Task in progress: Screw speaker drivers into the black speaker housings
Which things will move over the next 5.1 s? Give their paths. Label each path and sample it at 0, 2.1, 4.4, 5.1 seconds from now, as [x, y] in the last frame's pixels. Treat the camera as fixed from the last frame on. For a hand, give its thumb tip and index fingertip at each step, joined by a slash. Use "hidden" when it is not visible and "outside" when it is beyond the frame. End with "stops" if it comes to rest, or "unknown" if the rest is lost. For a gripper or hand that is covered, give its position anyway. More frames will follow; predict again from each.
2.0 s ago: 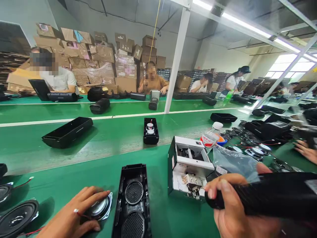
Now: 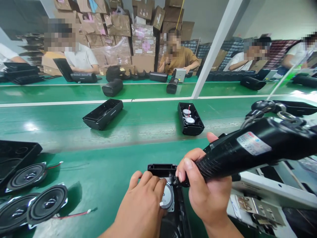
round silver speaker driver: [165, 196] [174, 207] [172, 208] [172, 208]
round silver speaker driver: [48, 204] [48, 204] [106, 211] [109, 203]
left hand: [156, 206]/[166, 184] [170, 221]/[175, 197] [96, 198]/[111, 193] [110, 200]/[107, 187]

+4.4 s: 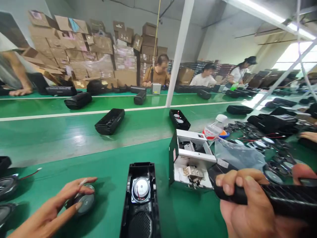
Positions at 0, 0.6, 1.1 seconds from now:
black electric screwdriver: [275, 200] [242, 165] hidden
round silver speaker driver: [83, 200] [87, 194] outside
left hand: [74, 194]/[88, 192] [88, 195]/[85, 187] outside/[146, 226]
right hand: [239, 173]/[289, 162] [200, 170]/[218, 148] unknown

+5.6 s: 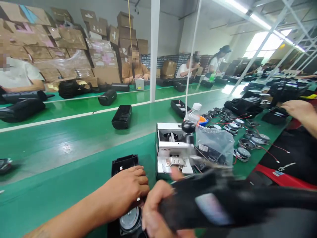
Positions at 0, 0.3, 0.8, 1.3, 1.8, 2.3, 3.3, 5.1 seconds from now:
black electric screwdriver: [203, 204] [237, 151] [201, 169] [165, 162] [168, 165] [216, 160] hidden [210, 172]
black speaker housing: hidden [103, 222] [129, 231] [132, 228] [130, 229] [137, 219] [122, 227] [128, 221]
round silver speaker driver: hidden hidden outside outside outside outside outside [127, 211]
round silver speaker driver: hidden [117, 218] [129, 213] [130, 214] [129, 213] [132, 218] [122, 213] hidden
right hand: [156, 199]/[157, 174] [189, 148]/[216, 129] [170, 169]/[187, 141] [138, 168]/[153, 143] [139, 175]/[149, 154] [188, 146]/[218, 131] unknown

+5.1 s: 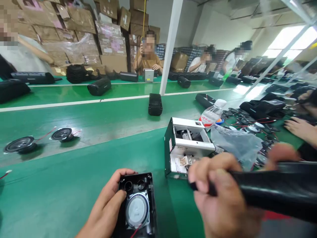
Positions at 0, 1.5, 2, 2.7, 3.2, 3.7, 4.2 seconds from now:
black electric screwdriver: [267, 189] [190, 203] [204, 197] [296, 189] [248, 203] [219, 196] [196, 190]
black speaker housing: [138, 221] [141, 216] [142, 218] [143, 210] [145, 204] stops
round silver speaker driver: [137, 210] [141, 198] [141, 196] [141, 193] [141, 183] stops
round silver speaker driver: hidden outside outside [143, 231] [146, 225] stops
left hand: [129, 188]/[135, 175] [137, 210]/[138, 217] [134, 202]/[139, 208] [125, 186]/[134, 171] [129, 184]/[136, 166] stops
right hand: [210, 166]/[225, 162] [165, 195]/[167, 206] [155, 198]/[158, 199] [236, 164]/[291, 148] [218, 182]/[233, 172] unknown

